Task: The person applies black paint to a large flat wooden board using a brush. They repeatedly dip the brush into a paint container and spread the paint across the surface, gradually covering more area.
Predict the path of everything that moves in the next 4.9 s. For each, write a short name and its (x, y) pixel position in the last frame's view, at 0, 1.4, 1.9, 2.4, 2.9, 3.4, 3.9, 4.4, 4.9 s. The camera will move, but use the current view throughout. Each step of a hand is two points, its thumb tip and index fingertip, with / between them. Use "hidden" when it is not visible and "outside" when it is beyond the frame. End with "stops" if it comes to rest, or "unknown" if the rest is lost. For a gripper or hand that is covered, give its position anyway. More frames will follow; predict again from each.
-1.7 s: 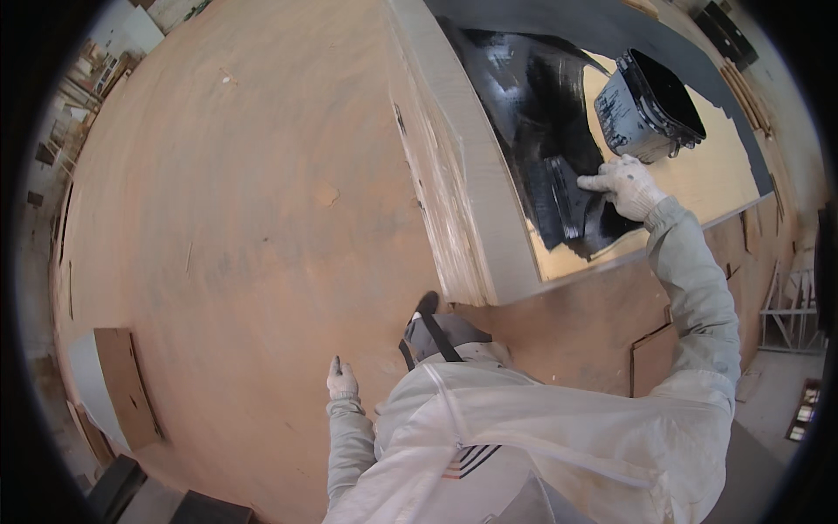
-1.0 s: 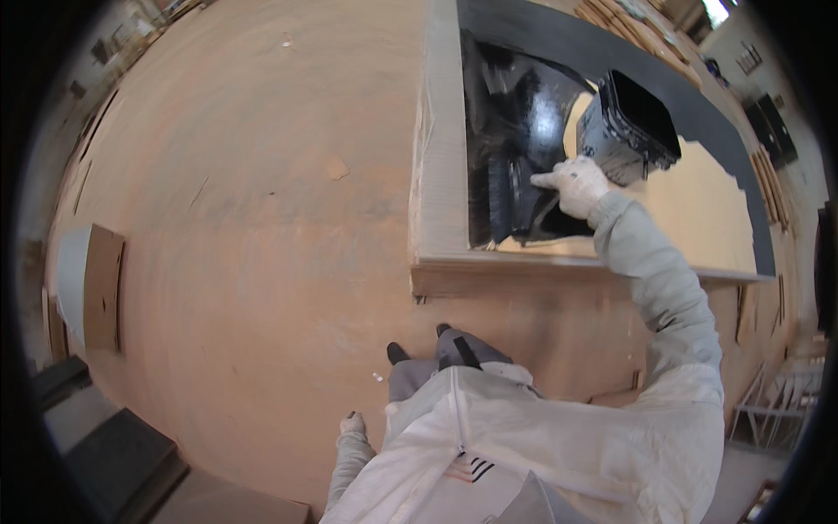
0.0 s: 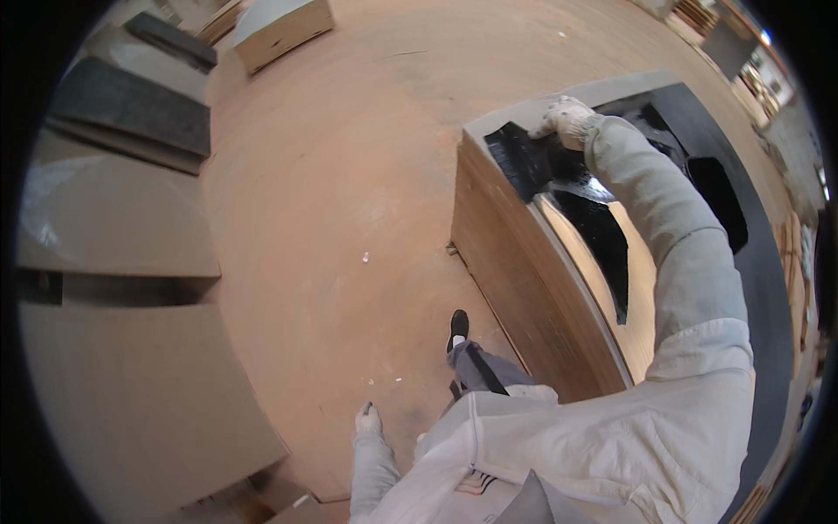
black wide-blade paint scraper: (520, 155) (589, 233) (589, 240) (654, 310) (708, 404) (669, 466) (686, 483) outside outside
square paint bucket: (707, 203) (707, 203) (707, 203) (707, 203) (689, 210) (687, 212) (731, 307) (743, 431) (740, 466)
left hand: (370, 411)/(368, 408) (432, 445)/(431, 443) (411, 424)/(409, 421) (587, 265)/(576, 242) (659, 175)/(659, 193) (671, 173)/(665, 191) (731, 275)/(723, 283) (750, 419)/(744, 419) (743, 470)/(747, 455)
right hand: (546, 138)/(525, 137) (627, 232)/(612, 230) (628, 246)/(612, 244) (690, 321)/(675, 309) (701, 442)/(712, 425) (646, 494)/(665, 485) (658, 501)/(672, 499) outside outside

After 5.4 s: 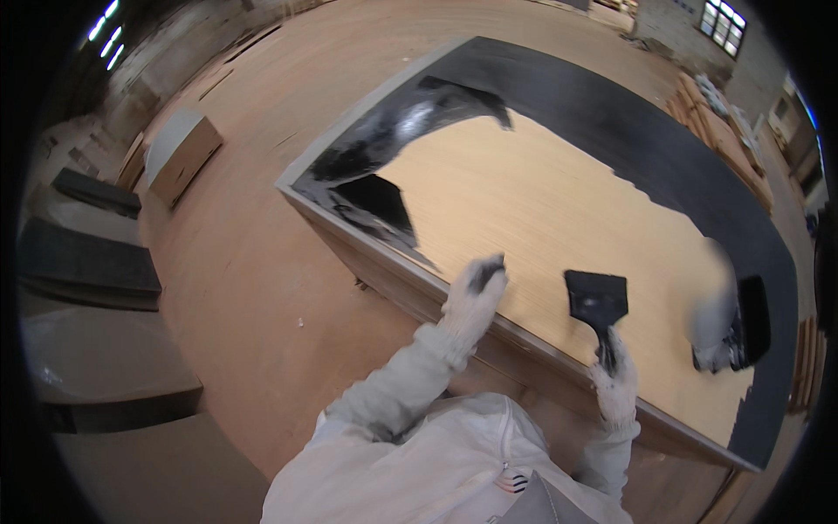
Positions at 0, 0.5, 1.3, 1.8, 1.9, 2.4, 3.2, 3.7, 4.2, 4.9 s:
black wide-blade paint scraper: (597, 301) (395, 229) (360, 232) (371, 241) (372, 251) (406, 269) (389, 260) (390, 264) (398, 266) (350, 231)
left hand: (511, 278)/(509, 263) (385, 294)/(388, 270) (330, 267)/(341, 245) (338, 269)/(349, 253) (336, 277)/(348, 259) (374, 304)/(383, 281) (354, 291)/(364, 271) (359, 297)/(367, 276) (359, 296)/(369, 275) (324, 260)/(330, 243)
right hand: (593, 369)/(606, 335) (398, 275)/(409, 249) (422, 293)/(436, 262) (577, 333)/(593, 314) (574, 333)/(588, 313) (570, 329)/(584, 308) stops

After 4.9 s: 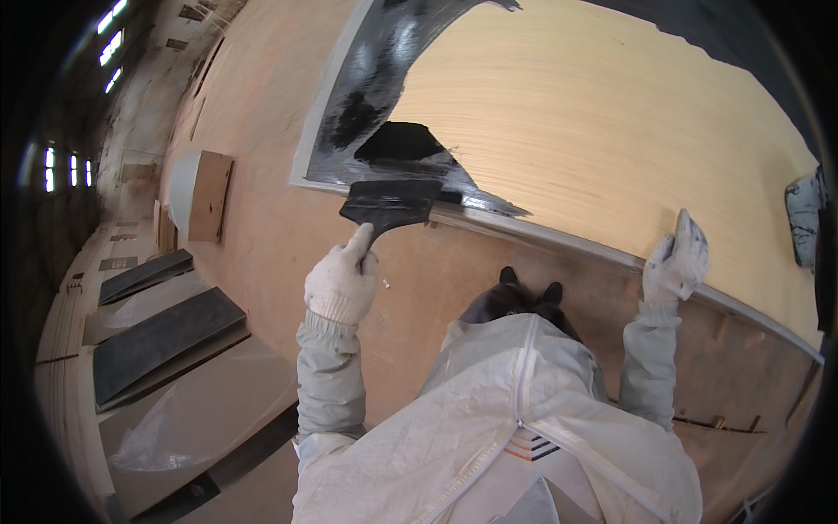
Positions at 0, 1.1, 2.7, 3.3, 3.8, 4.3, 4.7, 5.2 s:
black wide-blade paint scraper: (388, 206) (412, 120) (428, 46) (459, 32) (474, 16) (494, 13) (521, 5) (577, 5)
left hand: (373, 254)/(371, 229) (378, 148)/(386, 135) (389, 51)/(408, 42) (415, 25)/(431, 20) (440, 17)/(455, 12) (454, 7)/(474, 6) outside outside/(570, 2)
right hand: (673, 237)/(685, 209) (689, 245)/(703, 220) (697, 249)/(720, 238) (696, 251)/(719, 242) (693, 245)/(716, 237) (692, 244)/(715, 237) (686, 243)/(709, 235) (680, 237)/(704, 230)

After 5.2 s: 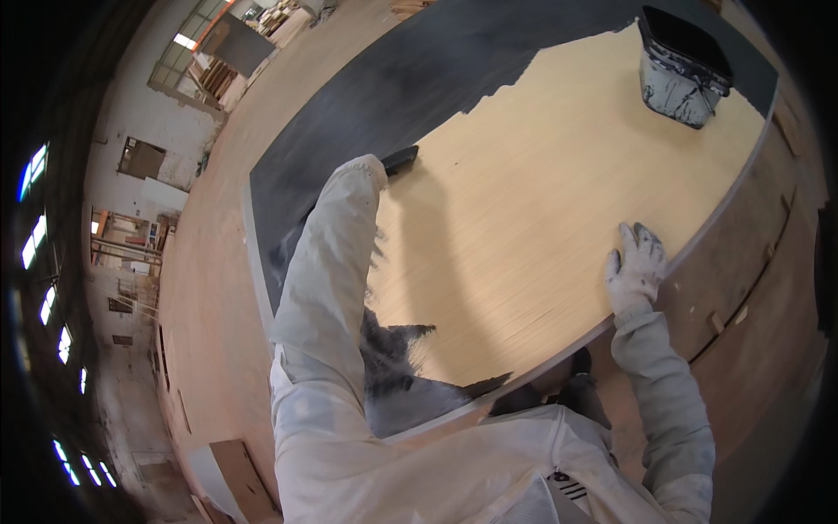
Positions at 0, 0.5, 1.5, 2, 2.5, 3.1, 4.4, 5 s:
black wide-blade paint scraper: (398, 161) (376, 175) (389, 214) (370, 236) (376, 228) (361, 295) (309, 273) (286, 287)
left hand: (381, 170)/(391, 162) (376, 185)/(384, 179) (353, 238)/(357, 234) (362, 238)/(366, 237) (353, 253)/(356, 251) (345, 322)/(345, 317) (290, 291)/(295, 280) (270, 305)/(276, 295)
right hand: (618, 253)/(627, 225) (609, 258)/(620, 226) (611, 252)/(620, 223) (612, 252)/(619, 223) (613, 248)/(619, 219) (615, 248)/(620, 217) (643, 240)/(645, 210) (641, 245)/(643, 212)

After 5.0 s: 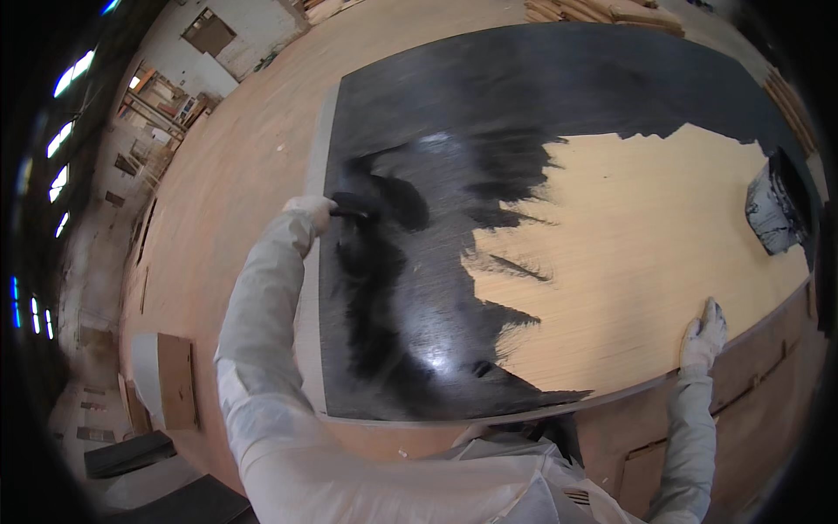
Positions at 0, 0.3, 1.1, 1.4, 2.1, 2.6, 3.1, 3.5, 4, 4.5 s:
black wide-blade paint scraper: (354, 207) (401, 201) (365, 224) (412, 219) (431, 301) (376, 271) (357, 362) (405, 389) (487, 327) (476, 280)
left hand: (327, 218)/(335, 210) (364, 216)/(370, 207) (341, 242)/(346, 231) (382, 233)/(391, 220) (392, 314)/(397, 300) (351, 290)/(357, 271) (337, 384)/(340, 361) (375, 419)/(378, 394) (451, 351)/(453, 325) (443, 303)/(444, 282)

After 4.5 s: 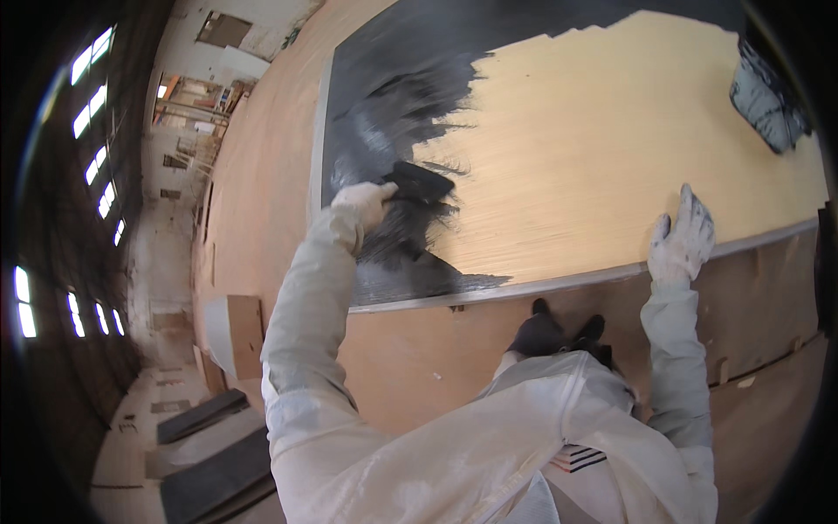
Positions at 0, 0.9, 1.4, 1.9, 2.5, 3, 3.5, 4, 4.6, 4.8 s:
black wide-blade paint scraper: (418, 183) (417, 164) (420, 173) (425, 168) (422, 200) (414, 198) (432, 144) (432, 127) (417, 151) (430, 170)
left hand: (387, 203)/(393, 188) (383, 182)/(395, 167) (381, 183)/(397, 170) (386, 171)/(403, 161) (383, 202)/(399, 190) (376, 203)/(394, 189) (392, 150)/(410, 142) (395, 131)/(415, 124) (381, 152)/(398, 145) (386, 168)/(405, 162)

